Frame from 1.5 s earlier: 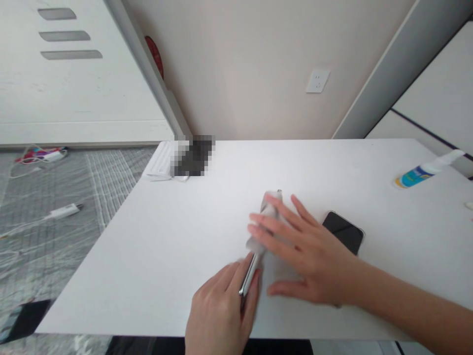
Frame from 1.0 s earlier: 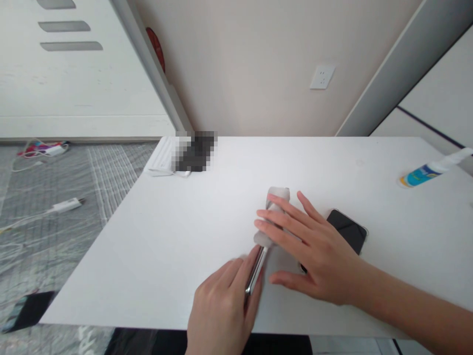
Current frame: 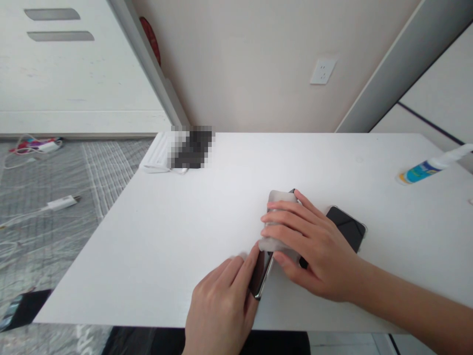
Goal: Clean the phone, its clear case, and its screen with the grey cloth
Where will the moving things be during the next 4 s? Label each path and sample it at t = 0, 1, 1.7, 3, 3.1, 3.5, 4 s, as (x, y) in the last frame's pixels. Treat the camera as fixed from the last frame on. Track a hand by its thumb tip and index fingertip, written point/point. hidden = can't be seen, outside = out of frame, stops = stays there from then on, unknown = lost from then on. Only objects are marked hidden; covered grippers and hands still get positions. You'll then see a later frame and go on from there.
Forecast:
grey cleaning cloth: (279, 222) (280, 197) (261, 227) (277, 194) (267, 212) (258, 236) (246, 272)
silver-edged phone: (271, 248) (268, 235) (262, 242) (265, 234) (261, 240) (259, 241) (263, 241)
left hand: (248, 277)/(260, 247) (255, 270)/(256, 268) (253, 271)/(254, 280) (256, 269)/(254, 280) (255, 271)/(253, 280) (251, 271)/(251, 284) (250, 274)/(251, 287)
right hand: (274, 250)/(265, 236) (269, 282)/(257, 211) (271, 298)/(248, 231) (268, 284)/(253, 220) (269, 314)/(246, 240) (266, 308)/(246, 235) (271, 332)/(242, 251)

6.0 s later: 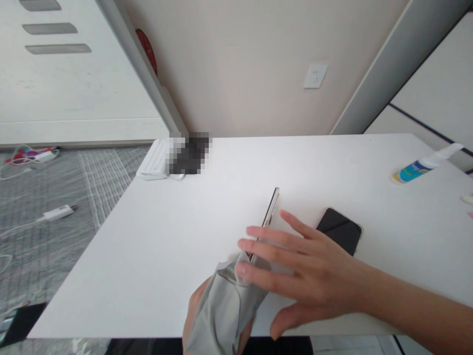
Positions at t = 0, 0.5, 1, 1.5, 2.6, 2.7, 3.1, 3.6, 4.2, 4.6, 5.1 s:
grey cleaning cloth: (228, 301) (241, 277) (256, 268) (252, 239) (269, 214) (271, 214) (258, 249) (241, 279) (275, 205) (276, 201) (252, 247)
silver-edged phone: (259, 244) (261, 245) (260, 245) (261, 246) (268, 249) (269, 249) (262, 246) (262, 245) (265, 241) (265, 239) (259, 246)
left hand: (244, 286)/(245, 286) (249, 282)/(252, 286) (243, 283)/(246, 301) (250, 279)/(253, 274) (252, 282)/(258, 255) (253, 283)/(259, 254) (251, 277)/(255, 285) (248, 281)/(250, 296) (252, 278)/(252, 283) (251, 277)/(251, 284) (249, 279)/(249, 290)
right hand: (276, 331)/(247, 261) (272, 354)/(240, 280) (270, 325)/(246, 244) (274, 339)/(243, 266) (286, 235)/(265, 229) (293, 232)/(269, 232) (279, 302)/(252, 250) (270, 354)/(233, 264) (267, 284)/(262, 201) (266, 273)/(264, 195) (264, 327)/(242, 236)

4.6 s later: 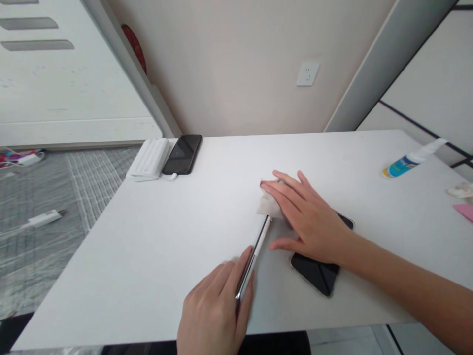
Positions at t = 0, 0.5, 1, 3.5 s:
grey cleaning cloth: (271, 200) (247, 247) (236, 277) (264, 237)
silver-edged phone: (260, 239) (255, 246) (260, 244) (262, 250)
left hand: (247, 277)/(247, 284) (245, 279)/(245, 291) (245, 282)/(245, 298) (222, 320)/(210, 284)
right hand: (261, 272)/(258, 195) (259, 327)/(236, 236) (263, 340)/(231, 255) (266, 244)/(261, 238)

